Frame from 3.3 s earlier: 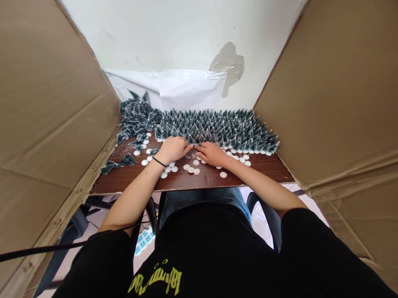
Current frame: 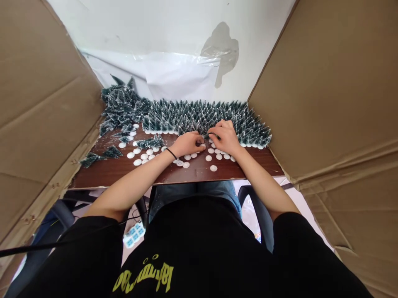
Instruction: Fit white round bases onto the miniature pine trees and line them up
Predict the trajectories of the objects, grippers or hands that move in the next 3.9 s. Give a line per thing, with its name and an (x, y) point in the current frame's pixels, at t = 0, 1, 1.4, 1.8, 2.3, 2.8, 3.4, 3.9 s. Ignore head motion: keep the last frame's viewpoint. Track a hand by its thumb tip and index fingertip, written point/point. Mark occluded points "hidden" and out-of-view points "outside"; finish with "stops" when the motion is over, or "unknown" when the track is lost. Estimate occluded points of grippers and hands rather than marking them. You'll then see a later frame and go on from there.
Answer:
miniature pine tree: (157, 142) (157, 142) (157, 142) (157, 142) (157, 142) (157, 142) (156, 134) (197, 141)
left hand: (204, 147)/(201, 145) (202, 146)/(198, 147) (201, 146)/(198, 145) (203, 144)/(200, 146) (204, 144)/(202, 147) (201, 144)/(198, 145) (162, 138)/(164, 135) (196, 144)/(202, 129)
right hand: (209, 134)/(207, 135) (206, 138)/(204, 141) (205, 139)/(204, 143) (209, 134)/(207, 139) (209, 133)/(208, 138) (208, 135)/(200, 129) (204, 137)/(198, 137) (193, 148)/(194, 138)

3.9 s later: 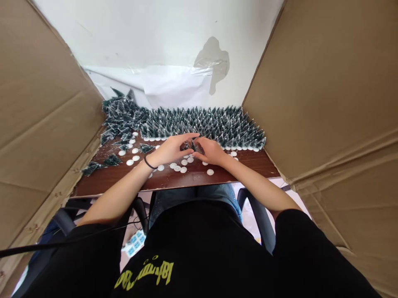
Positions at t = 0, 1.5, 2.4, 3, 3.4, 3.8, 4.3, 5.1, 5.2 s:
miniature pine tree: (193, 147) (213, 138) (202, 146) (200, 147) (197, 145) stops
left hand: (192, 149)/(197, 135) (213, 163)/(211, 150) (199, 160)/(202, 156) (198, 159)/(201, 157) (197, 155)/(199, 153) (195, 153)/(197, 151) stops
right hand: (190, 153)/(191, 144) (214, 130)/(215, 134) (204, 142)/(203, 144) (201, 145)/(199, 145) (197, 142)/(196, 143) (198, 139)/(197, 140) stops

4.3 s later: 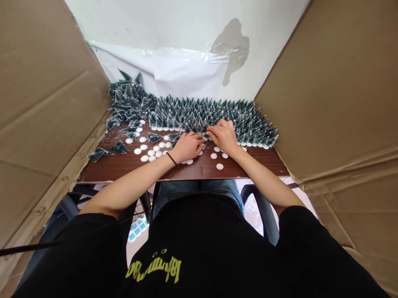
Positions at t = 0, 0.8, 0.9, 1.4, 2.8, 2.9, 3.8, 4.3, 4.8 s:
miniature pine tree: (175, 137) (175, 137) (175, 137) hidden (197, 144) (197, 144) (204, 137) (205, 142) (205, 142)
left hand: (204, 144)/(203, 144) (204, 145)/(205, 142) (204, 146)/(205, 142) (190, 134)/(186, 130) (201, 131)/(204, 136) (199, 131)/(203, 136) (185, 141)/(191, 144) (195, 152)/(201, 153) (195, 151)/(202, 152)
right hand: (207, 131)/(205, 132) (208, 131)/(205, 130) (208, 131)/(205, 131) (211, 131)/(208, 118) (203, 143)/(202, 141) (203, 142)/(203, 141) (211, 136)/(204, 135) (211, 138)/(205, 138) (210, 138)/(205, 138)

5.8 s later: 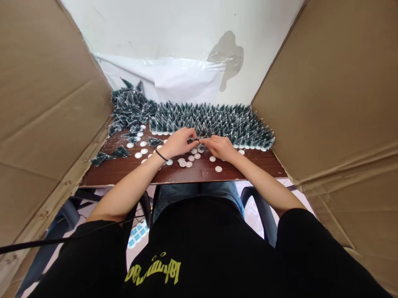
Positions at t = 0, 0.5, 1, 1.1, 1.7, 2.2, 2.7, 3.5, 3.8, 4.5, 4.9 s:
miniature pine tree: (201, 146) (202, 145) (199, 141) (199, 141) (200, 138) (201, 137) (202, 136) (202, 136) (202, 136) hidden hidden
miniature pine tree: hidden hidden hidden hidden hidden hidden hidden hidden (188, 147) (202, 143) (200, 143)
white round base: (201, 151) (201, 150) (198, 146) (198, 146) (199, 144) (200, 143) (201, 142) (200, 142) (200, 142) hidden hidden
left hand: (198, 142)/(196, 141) (199, 145)/(202, 138) (195, 141)/(197, 138) (195, 141)/(197, 138) (197, 137)/(193, 143) (198, 137)/(194, 143) (197, 137)/(194, 144) (194, 138)/(192, 143) (191, 153)/(191, 146) (201, 147)/(203, 140) (194, 144)/(193, 145)
right hand: (207, 144)/(199, 142) (208, 142)/(201, 138) (202, 152)/(202, 153) (201, 152)/(200, 151) (201, 151)/(199, 146) (202, 150)/(200, 146) (202, 150)/(200, 146) (201, 150)/(200, 146) (202, 149)/(200, 146) (202, 149)/(200, 144) (206, 143)/(202, 140)

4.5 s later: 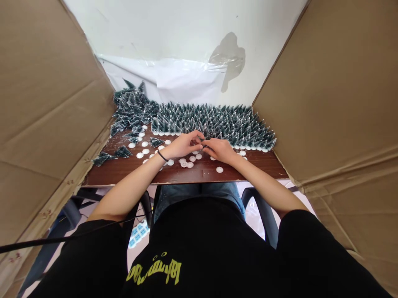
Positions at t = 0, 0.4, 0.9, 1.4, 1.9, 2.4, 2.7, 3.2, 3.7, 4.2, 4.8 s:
miniature pine tree: (203, 143) (201, 143) (201, 144) (201, 145) (201, 145) (198, 146) (198, 145) (195, 141) stops
white round base: (195, 152) (195, 152) (198, 150) (198, 150) (198, 150) (198, 151) (198, 150) (195, 146) hidden hidden (194, 144)
left hand: (202, 147)/(204, 141) (195, 144)/(194, 146) (196, 149)/(195, 149) (197, 150)/(196, 149) (197, 151)/(196, 150) (197, 151)/(193, 151) (196, 151)/(192, 151) (190, 144)/(189, 146) (195, 143)/(190, 149) (195, 143)/(188, 151) (194, 143)/(186, 150)

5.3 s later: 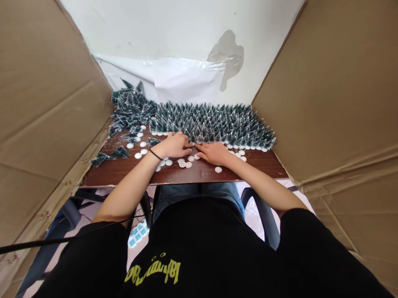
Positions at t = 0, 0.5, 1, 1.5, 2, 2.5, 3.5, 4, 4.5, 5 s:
miniature pine tree: hidden hidden hidden (172, 149) (177, 140) (187, 132) (198, 143) (197, 149) stops
left hand: (192, 150)/(189, 152) (192, 156)/(191, 151) (191, 158)/(192, 150) (172, 138)/(171, 141) (183, 147)/(181, 143) (185, 130)/(179, 132) (188, 147)/(182, 151) (194, 158)/(194, 161) stops
right hand: (196, 154)/(194, 144) (196, 154)/(195, 144) (196, 154)/(195, 144) (197, 153)/(195, 146) (197, 151)/(196, 146) (191, 124)/(191, 130) (198, 137)/(201, 143) (200, 143)/(201, 147) stops

